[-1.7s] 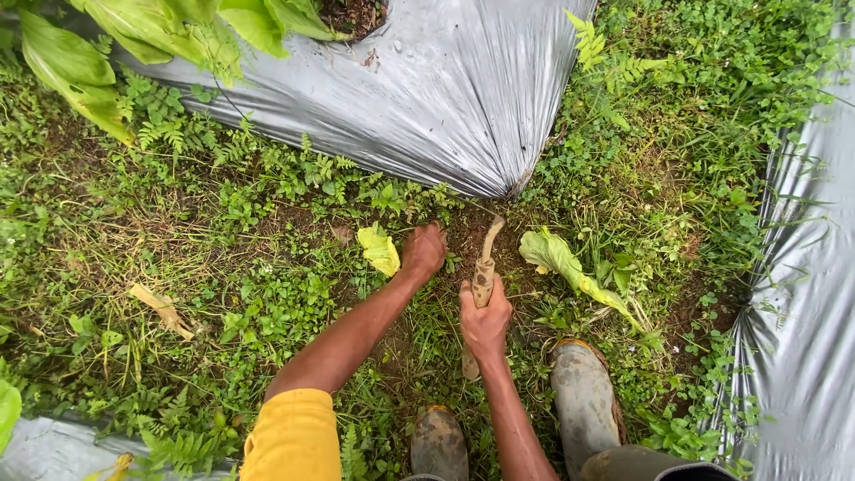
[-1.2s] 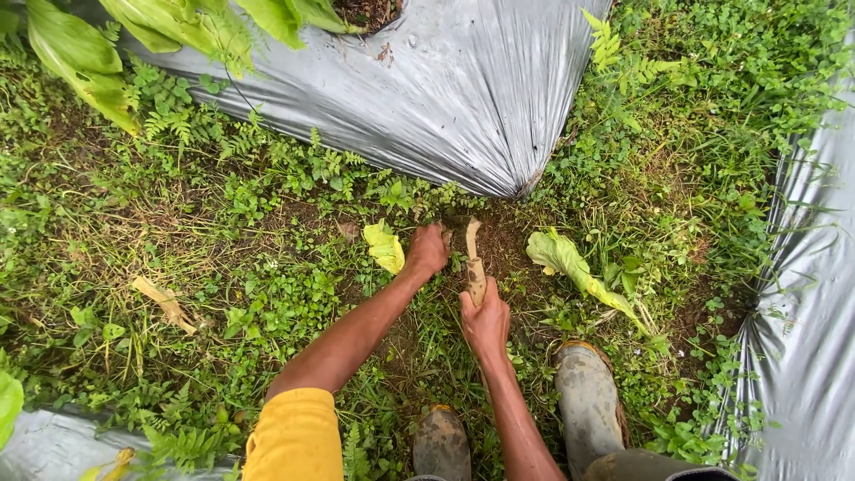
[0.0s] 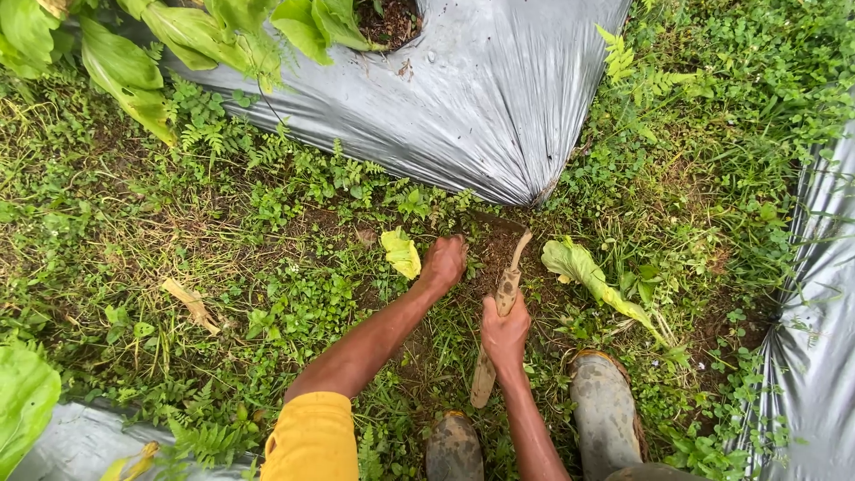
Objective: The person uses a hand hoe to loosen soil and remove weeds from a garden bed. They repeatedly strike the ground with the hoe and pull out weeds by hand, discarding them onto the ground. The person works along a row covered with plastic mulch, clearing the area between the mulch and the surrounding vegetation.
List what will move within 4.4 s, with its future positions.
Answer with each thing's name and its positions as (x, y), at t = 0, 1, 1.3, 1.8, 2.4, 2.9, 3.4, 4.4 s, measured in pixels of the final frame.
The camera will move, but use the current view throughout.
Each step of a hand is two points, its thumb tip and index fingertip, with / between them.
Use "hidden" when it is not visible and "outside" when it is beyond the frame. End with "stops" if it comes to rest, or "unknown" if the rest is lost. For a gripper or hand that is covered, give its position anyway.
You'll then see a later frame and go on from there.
hand hoe with wooden handle: (506, 290) (536, 291) (535, 291) (504, 286) (489, 283) (528, 292) (548, 290) (513, 292)
left hand: (462, 258)/(463, 263) (473, 222)/(481, 240) (480, 222)/(486, 234) (472, 236)/(478, 248) (469, 252)/(473, 264) (465, 264)/(465, 260) (463, 284)/(462, 276) (470, 253)/(468, 263)
right hand: (488, 306)/(490, 306) (518, 301)/(517, 303) (516, 300)/(516, 301) (493, 302)/(495, 302) (485, 302)/(491, 298) (514, 303)/(516, 302) (528, 301)/(530, 301) (503, 308)/(504, 305)

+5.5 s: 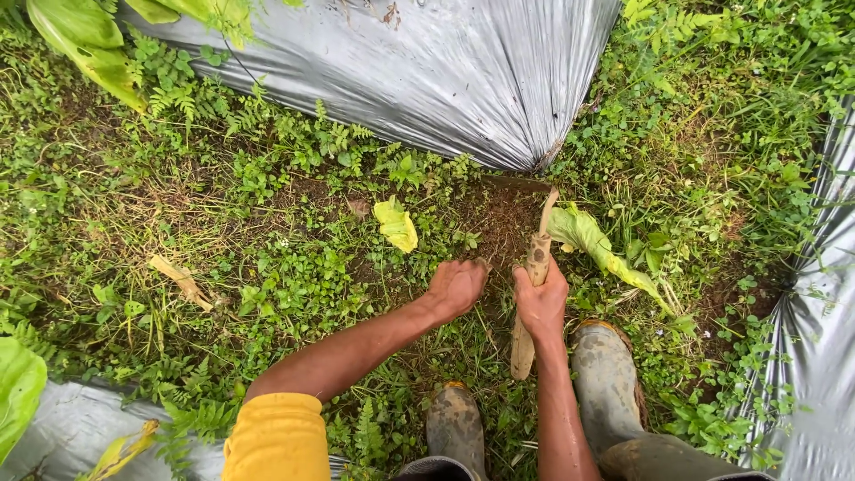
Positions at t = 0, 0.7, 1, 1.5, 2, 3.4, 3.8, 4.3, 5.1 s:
hand hoe with wooden handle: (538, 258) (609, 255) (585, 248) (599, 238) (617, 233) (605, 243) (601, 244) stops
left hand: (480, 266)/(475, 287) (533, 245)/(527, 235) (479, 182)/(456, 174) (464, 164)/(455, 172) (448, 184)/(455, 185) (467, 183)/(468, 192) (471, 213)/(471, 211) (499, 182)/(475, 178) (486, 194)/(482, 181)
right hand: (522, 273)/(524, 272) (580, 265)/(583, 268) (554, 251)/(558, 255) (570, 241)/(575, 243) (589, 239)/(590, 242) (576, 248)/(580, 251) (572, 251)/(576, 254) stops

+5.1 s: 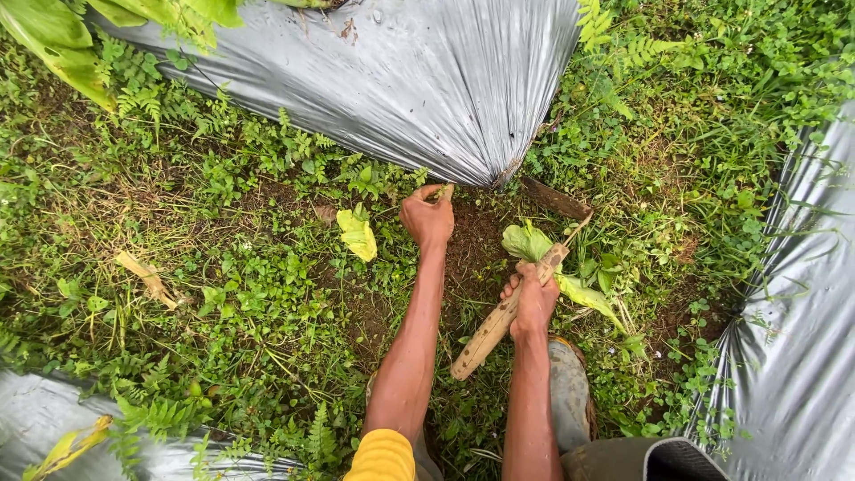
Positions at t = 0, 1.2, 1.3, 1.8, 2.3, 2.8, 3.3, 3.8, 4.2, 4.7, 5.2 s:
hand hoe with wooden handle: (548, 265) (527, 275) (529, 275) (556, 269) (546, 261) (498, 261) (454, 261) (437, 272) (438, 257) (428, 247) (429, 249)
left hand: (448, 207)/(444, 194) (438, 215)/(438, 210) (439, 215)/(438, 209) (510, 258)/(505, 253) (492, 308)/(494, 296) (421, 218)/(421, 173) (393, 223)/(410, 204) (392, 201)/(379, 190) (417, 199)/(402, 197) (402, 199)/(403, 207) (402, 202)/(402, 204)
right hand: (520, 268)/(523, 270) (501, 272)/(504, 274) (503, 273)/(507, 275) (528, 269)/(531, 272) (520, 267)/(522, 270) (475, 270)/(475, 275) (439, 274)/(439, 278) (422, 279)/(423, 284) (424, 266)/(424, 270) (417, 259)/(419, 257) (421, 261)/(424, 262)

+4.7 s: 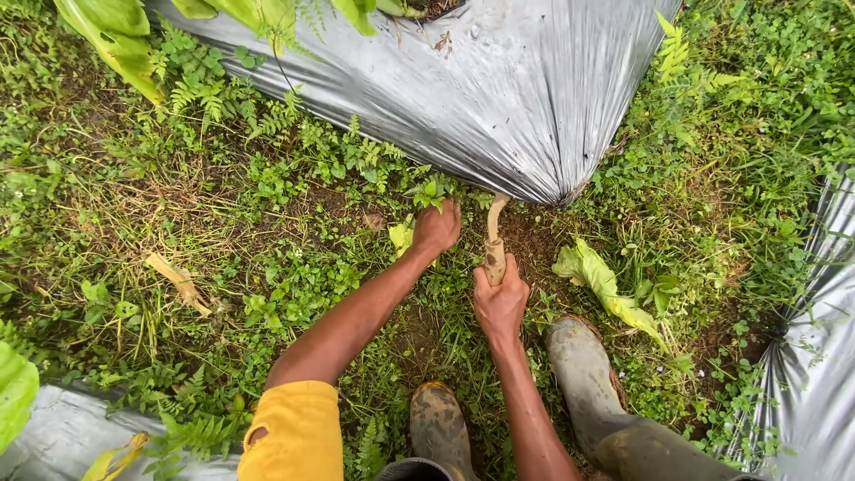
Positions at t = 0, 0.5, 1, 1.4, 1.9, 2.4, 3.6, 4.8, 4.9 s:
left hand: (456, 210)/(452, 218) (457, 213)/(453, 215) (449, 224)/(450, 226) (468, 212)/(452, 221) (449, 216)/(447, 224) (448, 227)/(446, 228) (445, 203)/(429, 186) (437, 222)/(433, 216) (432, 207)/(424, 202)

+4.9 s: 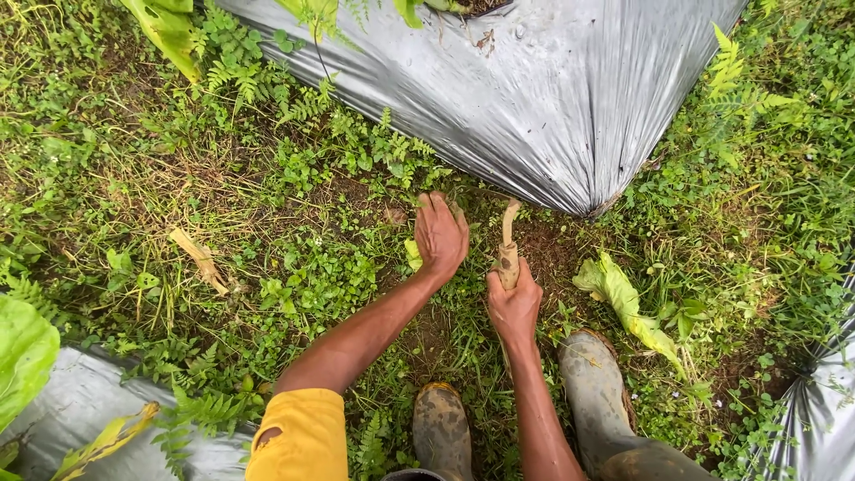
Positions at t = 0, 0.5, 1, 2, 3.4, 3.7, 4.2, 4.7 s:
hand hoe with wooden handle: (508, 265) (492, 249) (489, 253) (531, 267) (545, 273) (547, 278) (529, 279) (529, 274)
left hand: (453, 208)/(445, 201) (460, 206)/(459, 217) (457, 209)/(459, 221) (493, 215)/(461, 196) (510, 203)/(505, 226) (506, 205)/(493, 216) (498, 208)/(494, 211) (473, 218)/(480, 229)
right hand: (492, 276)/(497, 272) (482, 265)/(488, 259) (481, 266)/(486, 262) (513, 277)/(515, 281) (529, 281)/(530, 286) (530, 285)/(531, 291) (516, 286)/(519, 285) (515, 283)/(517, 280)

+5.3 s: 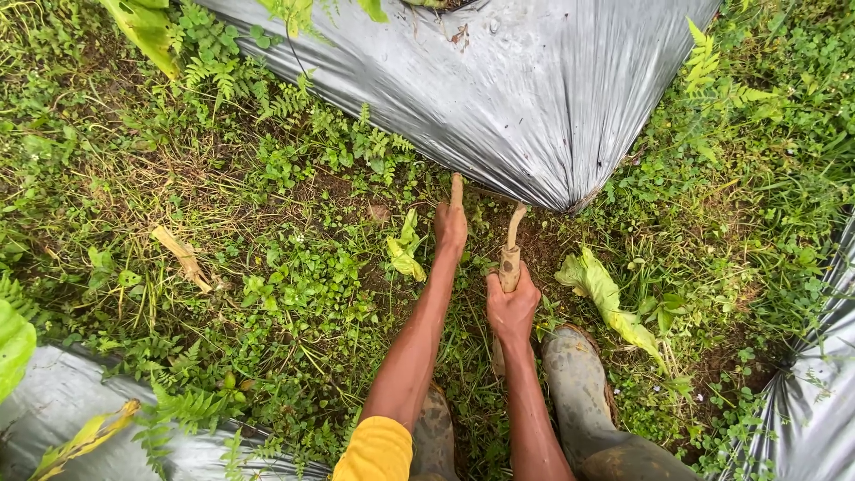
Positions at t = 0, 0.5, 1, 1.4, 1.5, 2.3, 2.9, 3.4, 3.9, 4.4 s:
hand hoe with wooden handle: (509, 267) (493, 252) (493, 261) (501, 266) (500, 261) (499, 260) (504, 254) (508, 256) (482, 263) (491, 264)
small clump of green weeds: hidden hidden hidden hidden hidden (458, 215) (466, 229) (439, 219) (425, 229) (414, 240)
left hand: (458, 176)/(465, 202) (467, 192)/(458, 209) (464, 201)/(472, 217) (461, 208)/(473, 224) (463, 206)/(473, 225) (456, 218)/(467, 233) (469, 232)/(473, 240) (448, 237)/(435, 219) (447, 246)/(439, 238) (427, 253)/(417, 244)
right hand: (496, 276)/(497, 276) (487, 270)/(488, 269) (482, 273)/(495, 261) (490, 274)/(498, 265) (486, 273)/(494, 264) (488, 271)/(495, 262) (491, 269)/(493, 261) (491, 263)/(497, 260) (468, 267)/(468, 271) (477, 265)/(476, 268)

